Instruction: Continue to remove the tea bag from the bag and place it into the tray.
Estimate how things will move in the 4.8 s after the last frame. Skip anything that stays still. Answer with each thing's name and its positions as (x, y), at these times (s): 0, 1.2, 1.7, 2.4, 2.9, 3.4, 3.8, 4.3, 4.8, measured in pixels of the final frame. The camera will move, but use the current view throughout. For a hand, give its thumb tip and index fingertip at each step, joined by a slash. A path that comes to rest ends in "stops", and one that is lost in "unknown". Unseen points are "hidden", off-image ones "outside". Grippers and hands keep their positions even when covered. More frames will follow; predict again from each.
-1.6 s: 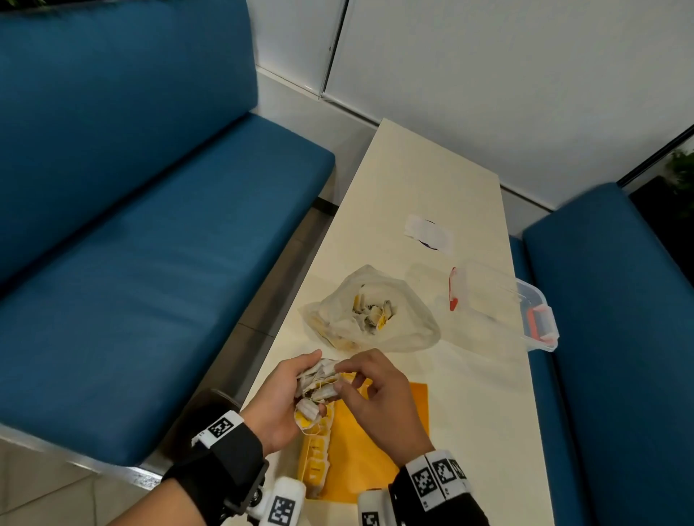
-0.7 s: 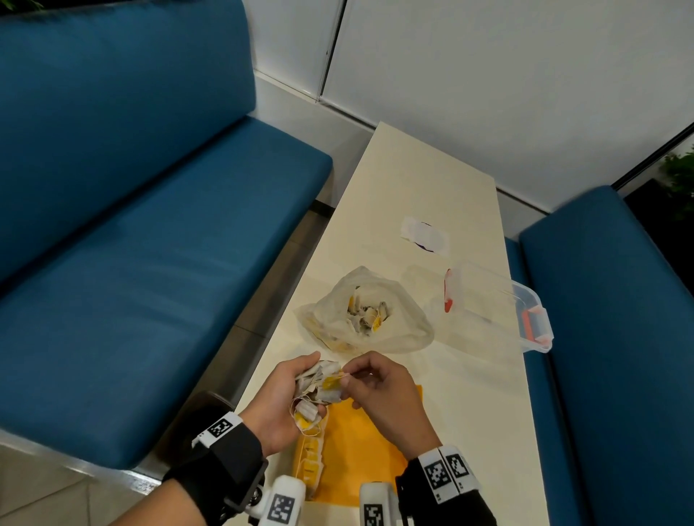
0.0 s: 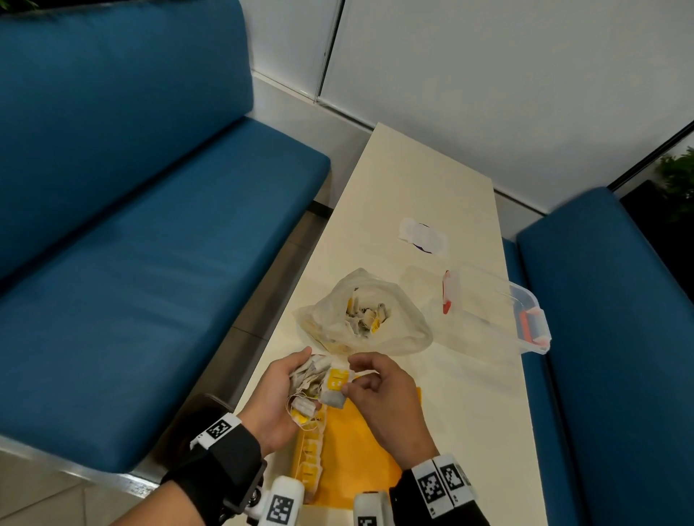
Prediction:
bunch of tea bags: (307, 388) (287, 379) (292, 386) (291, 385) (303, 385) (294, 388) (299, 397) stops
tea bag with yellow tag: (335, 386) (341, 403) (340, 392) (339, 389) (339, 388) (339, 388) (339, 388) hidden hidden
tea bag with yellow tag: hidden hidden hidden hidden (320, 382) (354, 412) (341, 410) (340, 396) (340, 397)
left hand: (318, 353)/(340, 370) (295, 344)/(312, 360) (302, 350)/(322, 369) (305, 349)/(320, 369) (313, 347)/(328, 366) (302, 351)/(320, 366) (307, 360)/(324, 376) (305, 362)/(321, 378) (307, 356)/(327, 374)
right hand: (344, 385)/(348, 361) (351, 406)/(353, 400) (345, 394)/(347, 392) (355, 397)/(360, 388) (331, 388)/(329, 383) (359, 407)/(363, 409) (349, 413)/(350, 409) (347, 403)/(349, 395) (355, 395)/(362, 383)

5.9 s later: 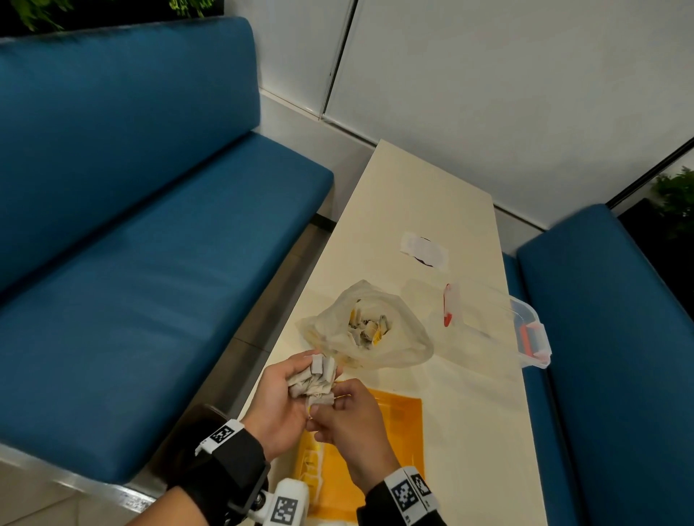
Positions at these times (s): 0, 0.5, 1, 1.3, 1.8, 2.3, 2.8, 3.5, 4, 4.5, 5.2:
bunch of tea bags: (312, 377) (307, 396) (311, 397) (309, 407) (326, 431) (330, 427) (312, 436) (311, 431) (307, 398) (313, 390) (313, 381)
tea bag with yellow tag: (321, 400) (347, 389) (356, 371) (365, 413) (360, 419) (361, 417) (349, 430) (337, 415) stops
left hand: (316, 358)/(327, 355) (316, 371)/(323, 367) (318, 375)/(322, 369) (324, 382)/(326, 380) (353, 422)/(360, 411) (356, 410)/(354, 411) (331, 407)/(332, 408) (330, 407)/(331, 409) (320, 363)/(327, 378) (322, 356)/(337, 377) (322, 358)/(337, 372)
right hand: (311, 411)/(324, 397) (350, 395)/(345, 368) (368, 371)/(364, 365) (370, 406)/(368, 400) (361, 401)/(360, 399) (365, 414)/(365, 416) (354, 429)/(356, 428) (344, 420)/(351, 417) (321, 425)/(312, 408) (321, 391)/(336, 376) (334, 398)/(335, 392)

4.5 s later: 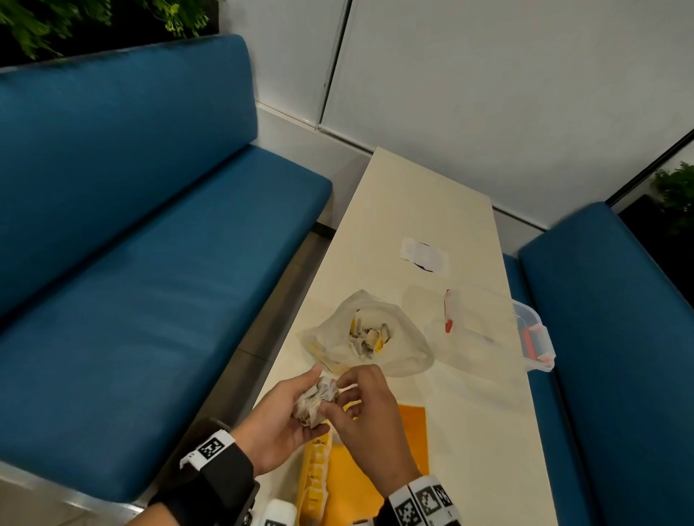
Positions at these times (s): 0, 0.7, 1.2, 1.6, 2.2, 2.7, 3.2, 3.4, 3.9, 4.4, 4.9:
bunch of tea bags: (314, 402) (315, 393) (314, 383) (308, 376) (301, 387) (308, 397) (309, 394) (311, 390) (315, 389) (304, 389) (305, 388)
tea bag with yellow tag: hidden (326, 411) (340, 400) (346, 393) (353, 440) (342, 439) (341, 428) stops
tea bag with yellow tag: hidden hidden hidden hidden hidden hidden hidden hidden (335, 401) (358, 415) (345, 448)
left hand: (322, 368)/(339, 388) (323, 370)/(338, 383) (338, 398)/(328, 369) (330, 382)/(321, 358) (322, 395)/(313, 372) (327, 407)/(320, 384) (327, 402)/(321, 382) (325, 389)/(321, 379) (335, 387)/(335, 383) (322, 389)/(322, 384) (322, 390)/(323, 385)
right hand: (322, 404)/(337, 388) (335, 410)/(336, 404) (334, 404)/(353, 399) (350, 397)/(351, 393) (365, 436)/(360, 435) (350, 445)/(349, 437) (348, 433)/(347, 426) (357, 420)/(356, 407) (346, 404)/(340, 398) (368, 420)/(375, 420) (351, 450)/(356, 441)

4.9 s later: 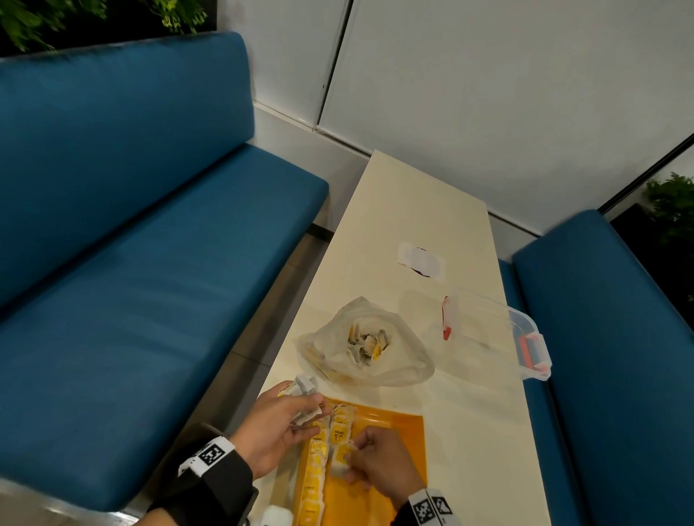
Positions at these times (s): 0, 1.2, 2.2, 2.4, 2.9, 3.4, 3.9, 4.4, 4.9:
bunch of tea bags: (303, 398) (310, 404) (305, 417) (308, 419) (309, 419) (305, 417) (306, 423) (306, 423) (306, 429)
tea bag with yellow tag: hidden hidden (354, 466) (346, 480) (338, 473) (338, 464) stops
left hand: (321, 400)/(321, 395) (320, 377)/(331, 388) (313, 395)/(319, 398) (314, 400)/(319, 400) (315, 400)/(320, 401) (308, 386)/(322, 402) (301, 383)/(332, 398) (307, 384)/(330, 398) (319, 401)/(327, 400)
right hand: (349, 461)/(353, 452) (324, 421)/(320, 418) (361, 453)/(364, 451) (349, 465)/(351, 464) (344, 456)/(343, 458) (346, 439)/(351, 425) (306, 440)/(299, 400) (322, 411)/(317, 405) (349, 408)/(349, 404)

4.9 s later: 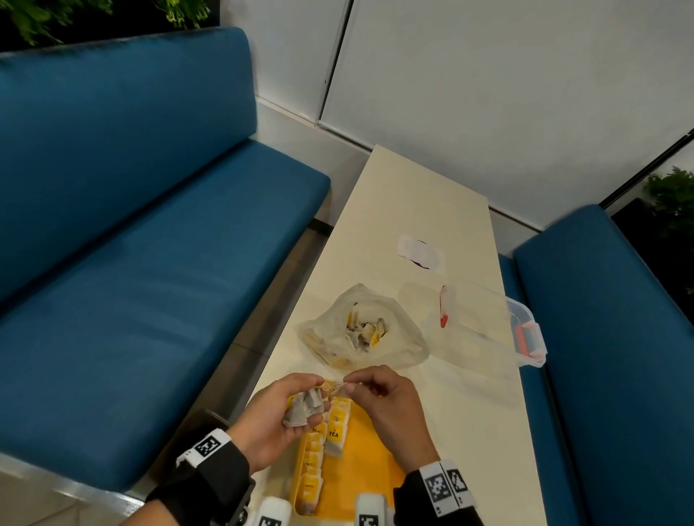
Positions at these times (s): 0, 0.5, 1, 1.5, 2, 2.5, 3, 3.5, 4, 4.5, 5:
bunch of tea bags: (305, 407) (306, 411) (314, 411) (320, 410) (322, 408) (304, 425) (301, 423) (297, 411) (306, 398) (310, 390) (311, 388)
tea bag with yellow tag: (332, 387) (348, 404) (360, 422) (353, 416) (354, 402) (342, 445) (332, 443) stops
left hand: (318, 380)/(325, 380) (319, 384)/(325, 385) (332, 389)/(335, 388) (352, 424)/(345, 416) (349, 401)/(345, 403) (326, 405)/(328, 402) (324, 403)/(327, 404) (313, 368)/(324, 395) (305, 358)/(330, 376) (320, 368)/(335, 374) (323, 379)/(328, 367)
right hand: (346, 387)/(346, 382) (358, 406)/(355, 405) (378, 407)/(361, 407) (363, 401)/(348, 392) (357, 404)/(358, 399) (344, 444)/(349, 439) (336, 445)/(343, 438) (340, 421)/(349, 411) (304, 427)/(298, 393) (315, 409)/(318, 407) (323, 403)/(331, 399)

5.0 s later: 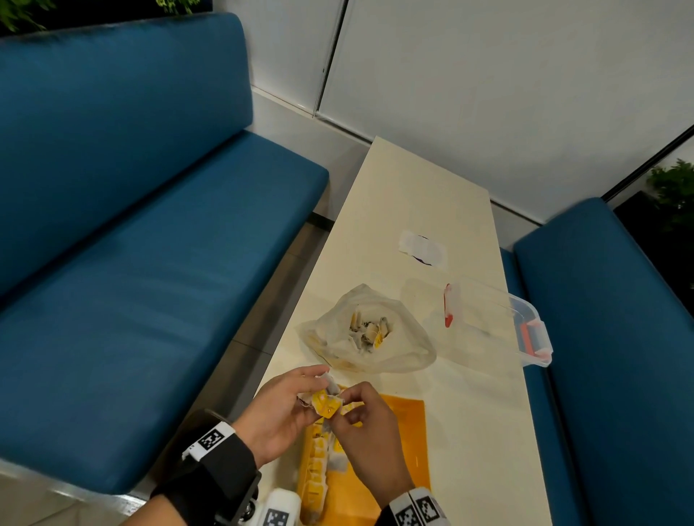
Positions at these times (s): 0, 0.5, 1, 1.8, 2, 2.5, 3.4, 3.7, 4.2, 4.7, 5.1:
bunch of tea bags: (314, 395) (316, 385) (307, 390) (315, 426) (316, 427) (314, 431) (321, 436) (325, 438) (313, 437) (295, 440) (294, 444)
tea bag with yellow tag: (326, 405) (342, 405) (340, 403) (343, 479) (340, 474) (348, 481) (348, 481) (348, 481) (348, 481) (348, 481) hidden
tea bag with yellow tag: hidden hidden hidden hidden hidden hidden (347, 449) (351, 448) (365, 445) (339, 481) (337, 473)
left hand: (327, 385)/(331, 372) (335, 407)/(333, 372) (325, 384)/(324, 369) (321, 406)/(332, 399) (321, 410)/(332, 401) (321, 401)/(334, 405) (345, 440)/(344, 434) (351, 447)/(350, 445) (341, 441)/(341, 438) (319, 453)/(310, 424) (319, 451)/(311, 424)
right hand: (327, 410)/(336, 406) (329, 409)/(341, 409) (348, 414)/(354, 412) (344, 468)/(349, 465) (342, 460)/(346, 460) (343, 430)/(350, 420) (353, 441)/(361, 446) (353, 446)/(356, 443) (367, 444)/(374, 448) (344, 480)/(349, 474) (339, 467)/(345, 463)

